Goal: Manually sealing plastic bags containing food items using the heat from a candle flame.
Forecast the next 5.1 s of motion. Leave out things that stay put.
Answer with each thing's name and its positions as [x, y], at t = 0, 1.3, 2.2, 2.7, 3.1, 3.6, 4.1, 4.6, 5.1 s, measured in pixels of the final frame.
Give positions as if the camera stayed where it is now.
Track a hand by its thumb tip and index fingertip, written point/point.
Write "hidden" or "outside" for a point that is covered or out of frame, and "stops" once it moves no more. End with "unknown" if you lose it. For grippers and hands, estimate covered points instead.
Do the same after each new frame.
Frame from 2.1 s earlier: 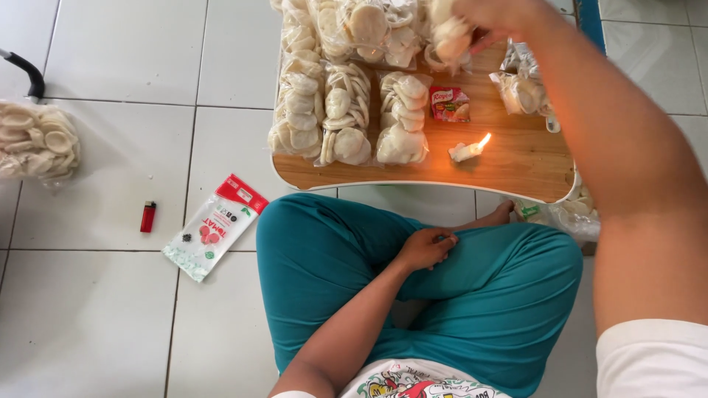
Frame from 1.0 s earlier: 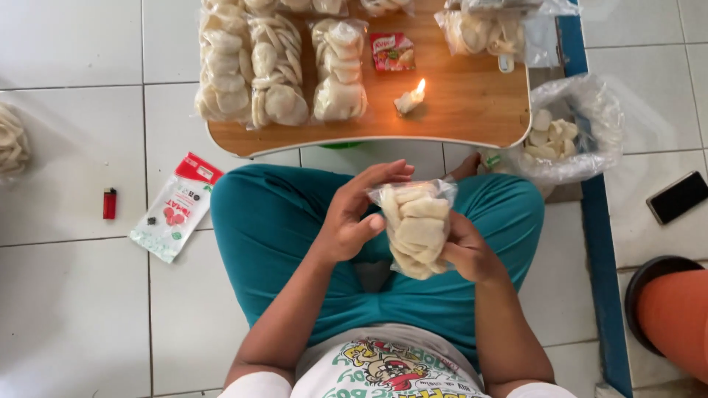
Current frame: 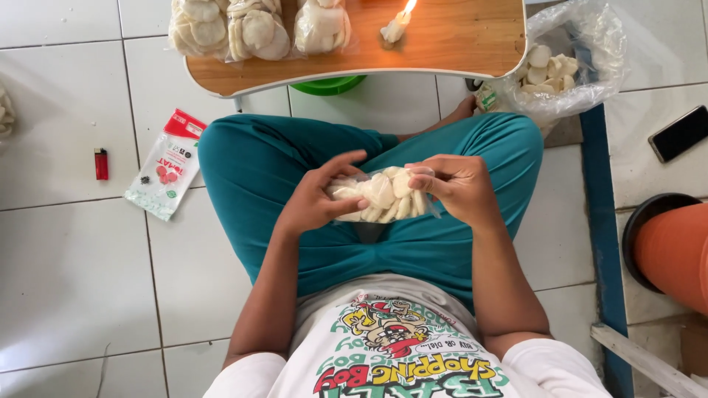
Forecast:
clear plastic bag packed full of white crackers: [378, 196] [365, 173] [382, 144] [373, 133] [381, 133] [383, 129] [391, 114] [432, 30] [403, 42]
left hand: [365, 204]/[359, 150] [371, 165]/[375, 158] [372, 144]/[374, 138] [373, 129]/[373, 130] [374, 130]/[385, 125] [377, 137]/[381, 126] [380, 112]/[388, 96] [406, 12]/[404, 24] outside/[378, 20]
right hand: [411, 175]/[409, 166] [391, 159]/[391, 156] [403, 135]/[411, 131] [401, 140]/[400, 116] [400, 123]/[395, 130] [392, 137]/[390, 125] [417, 116]/[410, 107] [472, 23]/[464, 43] [410, 38]/[411, 41]

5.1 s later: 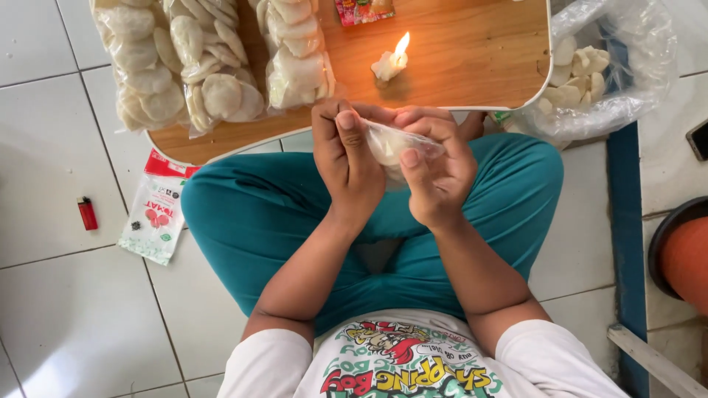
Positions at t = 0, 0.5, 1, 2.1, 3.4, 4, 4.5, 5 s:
clear plastic bag packed full of white crackers: [398, 153] [393, 120] [386, 115] [380, 114] [400, 111] [412, 115] [430, 118] [419, 114]
left hand: [341, 116]/[364, 129] [364, 90]/[374, 90] [342, 85]/[353, 95] [349, 109]/[339, 98] [382, 107]/[348, 82] [391, 101]/[354, 76] [408, 100]/[375, 72] [398, 97]/[366, 69]
right hand: [408, 147]/[409, 135] [415, 94]/[409, 98] [414, 85]/[407, 89] [385, 67]/[395, 70] [421, 57]/[429, 65] [444, 60]/[451, 73] [467, 64]/[471, 77] [457, 56]/[462, 71]

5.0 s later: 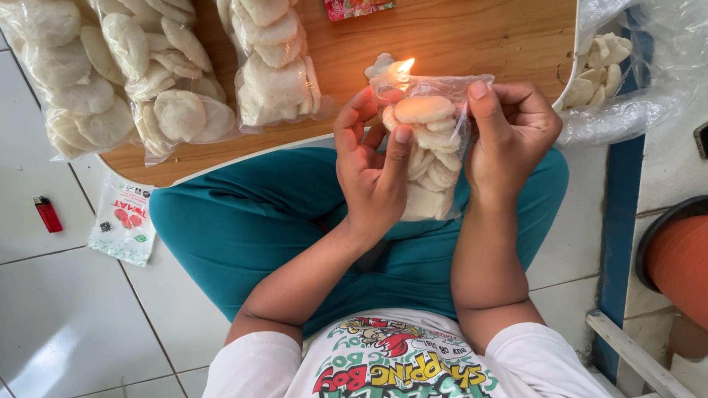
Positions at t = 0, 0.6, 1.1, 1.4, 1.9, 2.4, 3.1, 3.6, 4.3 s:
clear plastic bag packed full of white crackers: [427, 148] [443, 154] [416, 156] [433, 163] [426, 221] [412, 300] [370, 367] [388, 358] [414, 348]
left hand: [403, 133]/[364, 92] [419, 133]/[384, 91] [389, 135]/[357, 98] [405, 138]/[375, 97] [402, 214]/[418, 174] [378, 284]/[400, 268] [416, 269]/[436, 285] [398, 331]/[399, 320] [400, 374]/[410, 323]
right hand: [475, 77]/[479, 94] [497, 87]/[502, 100] [468, 86]/[473, 101] [489, 90]/[491, 105] [489, 188]/[502, 185] [500, 281]/[506, 274] [402, 362]/[392, 358] [399, 347]/[394, 342] [443, 346]/[429, 289]

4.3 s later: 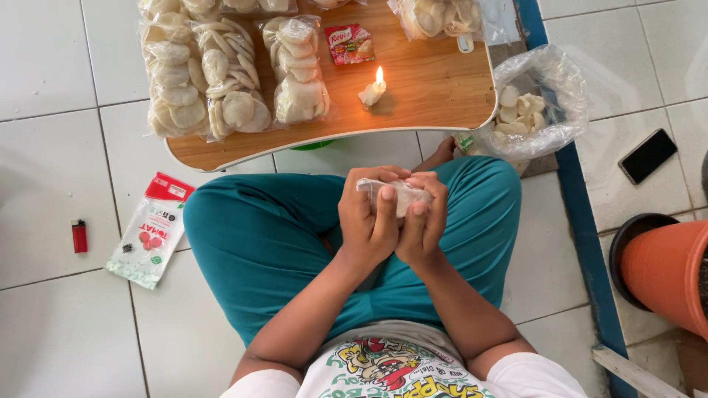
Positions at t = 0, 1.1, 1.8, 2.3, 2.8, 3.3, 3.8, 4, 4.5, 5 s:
clear plastic bag packed full of white crackers: [398, 203] [383, 187] [489, 138] [466, 79] [443, 56] [444, 60] [441, 49] [439, 47] [447, 47] [447, 47]
left hand: [387, 188]/[393, 174] [367, 140]/[378, 148] [406, 172]/[409, 173] [401, 178]/[402, 179] [396, 183]/[398, 184] [398, 181]/[398, 182] [399, 175]/[399, 178] [400, 173]/[400, 177] [405, 166]/[404, 174] [408, 162]/[406, 171]
right hand: [418, 204]/[407, 181] [389, 190]/[402, 152] [511, 130]/[514, 112] [481, 51]/[533, 48] [463, 34]/[499, 32] [456, 50]/[474, 35] [430, 63]/[447, 64] [429, 53]/[450, 52] outside outside

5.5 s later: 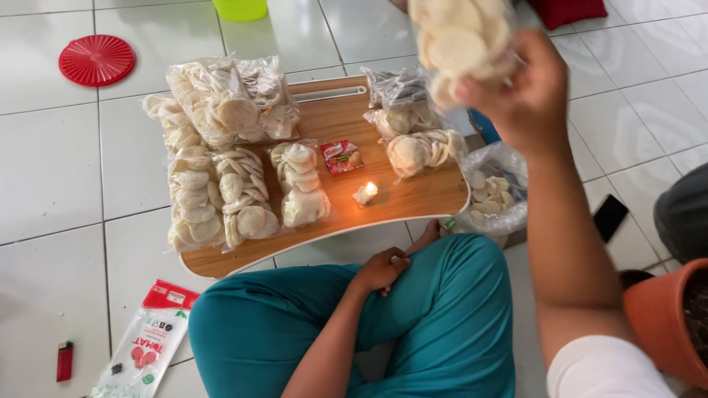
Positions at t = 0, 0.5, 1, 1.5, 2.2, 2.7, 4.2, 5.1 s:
clear plastic bag loosely filled with white crackers: [462, 44] [404, 306] [370, 323] [381, 312] [400, 278] [398, 264] stops
left hand: [409, 258]/[407, 261] [389, 349]/[393, 297] [358, 377]/[357, 334] [362, 358]/[367, 345] [383, 270]/[398, 268] [387, 250]/[411, 255] [398, 260]/[406, 249] [396, 237]/[395, 238]
right hand: [457, 89]/[492, 65] [402, 342]/[422, 322] [371, 351]/[365, 336] [396, 323]/[387, 317] [434, 264]/[431, 268] [442, 249]/[433, 242] [411, 256]/[404, 248] [413, 227]/[412, 227]

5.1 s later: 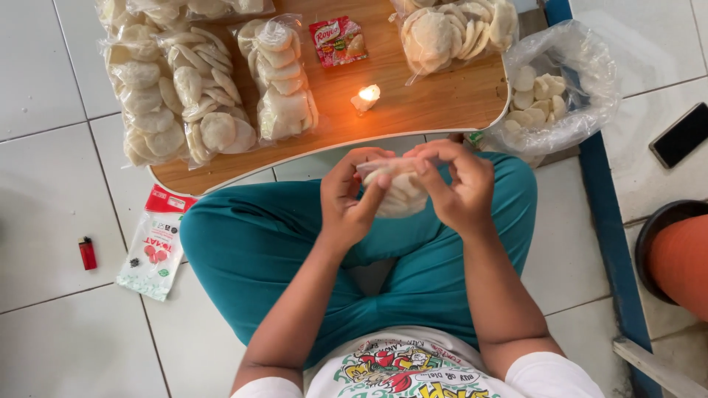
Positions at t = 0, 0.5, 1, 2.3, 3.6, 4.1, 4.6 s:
clear plastic bag loosely filled with white crackers: [396, 186] [383, 162] [381, 147] [362, 157] [386, 146] [401, 143] [424, 147]
left hand: [385, 170]/[386, 168] [345, 125]/[358, 136] [348, 122]/[358, 129] [308, 139]/[325, 146] [338, 120]/[353, 127] [357, 108]/[371, 121] [384, 103]/[395, 115]
right hand: [412, 153]/[412, 152] [414, 125]/[408, 124] [403, 104]/[401, 107] [367, 105]/[371, 105] [397, 90]/[401, 94] [420, 89]/[423, 93] [448, 91]/[450, 97]

